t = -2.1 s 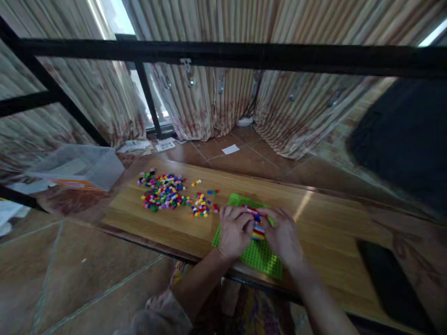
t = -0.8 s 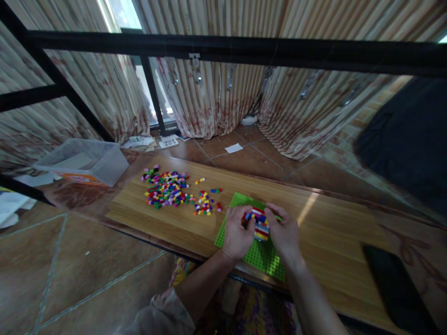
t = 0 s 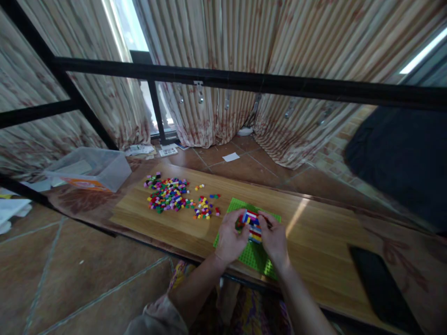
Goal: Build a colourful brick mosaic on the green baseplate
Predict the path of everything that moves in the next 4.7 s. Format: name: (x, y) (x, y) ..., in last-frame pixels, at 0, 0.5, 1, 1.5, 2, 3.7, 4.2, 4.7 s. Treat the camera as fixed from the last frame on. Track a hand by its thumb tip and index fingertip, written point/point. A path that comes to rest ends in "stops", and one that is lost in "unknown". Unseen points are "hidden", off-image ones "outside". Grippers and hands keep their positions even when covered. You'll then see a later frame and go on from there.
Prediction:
left hand: (246, 225)/(246, 212) (227, 229)/(230, 216) (226, 230)/(230, 218) (227, 231)/(232, 219) (225, 231)/(232, 218) (214, 216)/(221, 212) (252, 268)/(250, 253) (255, 269)/(252, 256)
right hand: (261, 216)/(257, 212) (251, 228)/(247, 218) (250, 229)/(247, 217) (247, 229)/(245, 218) (256, 256)/(256, 239) (254, 293)/(250, 282) (251, 274)/(246, 264) (253, 273)/(248, 267)

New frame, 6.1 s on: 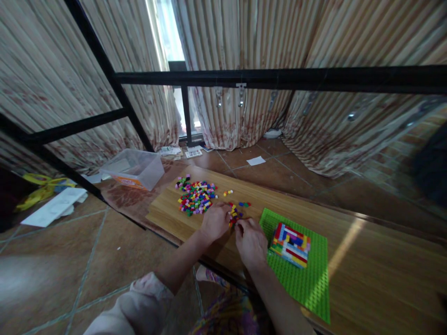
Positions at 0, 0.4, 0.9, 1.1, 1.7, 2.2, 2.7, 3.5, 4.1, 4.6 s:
small white brick: hidden hidden (270, 253) (299, 248) (292, 237) (291, 236) hidden hidden hidden hidden
left hand: (227, 214)/(231, 216) (228, 211)/(229, 214) (227, 210)/(230, 213) (228, 211)/(230, 214) (228, 212)/(232, 215) (229, 213)/(232, 216) (228, 213)/(232, 216) (229, 214)/(233, 216) (230, 220)/(236, 221) (227, 226)/(236, 224)
right hand: (240, 226)/(236, 225) (239, 226)/(235, 225) (272, 253)/(265, 250) (308, 256)/(300, 251) (296, 238)/(289, 236) (294, 241)/(286, 235) (301, 240)/(300, 234) (292, 232)/(292, 228) (321, 260)/(315, 257) (323, 270)/(318, 268)

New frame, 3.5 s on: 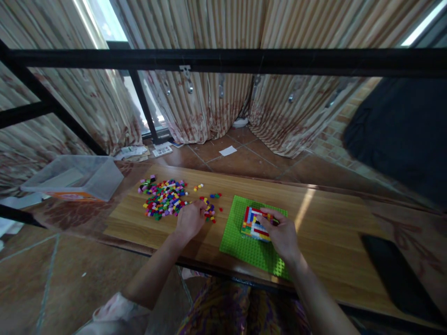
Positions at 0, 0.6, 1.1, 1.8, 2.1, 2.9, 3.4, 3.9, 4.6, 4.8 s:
small pale brick: hidden hidden hidden (257, 244) (262, 239) (258, 220) hidden hidden hidden hidden
left hand: (201, 209)/(206, 211) (203, 215)/(209, 215) (200, 223)/(209, 219) (254, 247)/(263, 238) (258, 241)/(265, 227) (246, 235)/(252, 221) (245, 235)/(252, 221) (190, 231)/(193, 218) (197, 232)/(201, 221) (197, 230)/(198, 218)
right hand: (257, 214)/(259, 210) (282, 232)/(279, 231) (284, 241)/(281, 240) (259, 251)/(256, 243) (266, 242)/(262, 238) (261, 218)/(260, 220) (264, 227)/(258, 221) (257, 248)/(251, 239) (213, 223)/(206, 222) (211, 223)/(206, 219)

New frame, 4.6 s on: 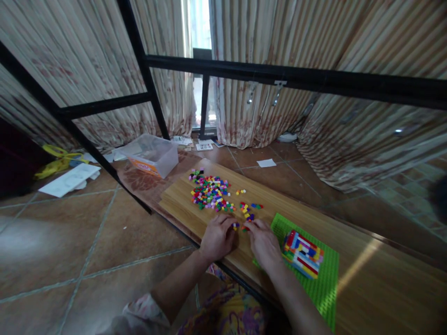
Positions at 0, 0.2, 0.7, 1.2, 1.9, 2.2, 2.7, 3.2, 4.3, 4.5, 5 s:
small red brick: (246, 229) (245, 227) (255, 254) (264, 279) (323, 292) (336, 282) (317, 250) (312, 249) hidden hidden hidden
left hand: (233, 232)/(239, 223) (236, 230)/(239, 220) (255, 247)/(255, 257) (260, 272)/(260, 285) (239, 224)/(242, 226) (241, 223)/(242, 218) (241, 221)/(242, 218) (240, 221)/(242, 218) (239, 220)/(242, 219) (236, 218)/(240, 216) (230, 214)/(235, 212)
right hand: (250, 230)/(241, 226) (248, 229)/(243, 223) (257, 258)/(252, 249) (263, 283)/(256, 274) (325, 298)/(320, 287) (333, 287)/(329, 278) (320, 254)/(311, 249) (314, 250)/(305, 255) (335, 269)/(329, 256) (301, 265)/(293, 254) (251, 228)/(248, 226)

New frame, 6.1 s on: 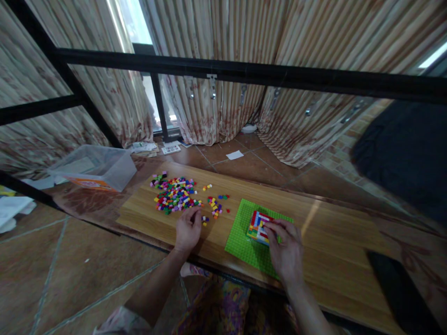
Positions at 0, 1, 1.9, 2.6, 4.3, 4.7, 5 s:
small yellow brick: hidden (216, 216) (213, 214) (267, 230) hidden hidden hidden
right hand: (268, 228)/(264, 226) (269, 224)/(268, 225) (215, 218)/(210, 218) (269, 231)/(267, 231) unknown

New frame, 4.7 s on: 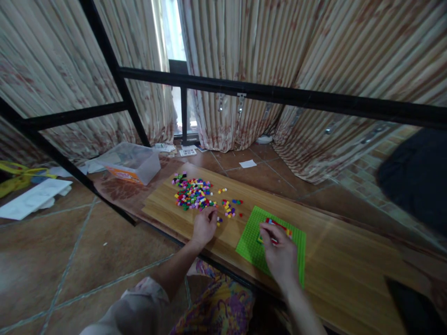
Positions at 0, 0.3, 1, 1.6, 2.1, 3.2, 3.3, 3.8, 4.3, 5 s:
small pink brick: hidden hidden (237, 233) (290, 240) (283, 235) (282, 236) (280, 235) hidden hidden hidden
right hand: (264, 230)/(259, 227) (239, 216)/(233, 216) (238, 234)/(235, 234) (291, 241)/(286, 240) (284, 237)/(278, 236) (284, 238)/(279, 238) (284, 237)/(280, 238) (284, 240)/(278, 239) (293, 242)/(288, 240) (230, 218)/(227, 217)

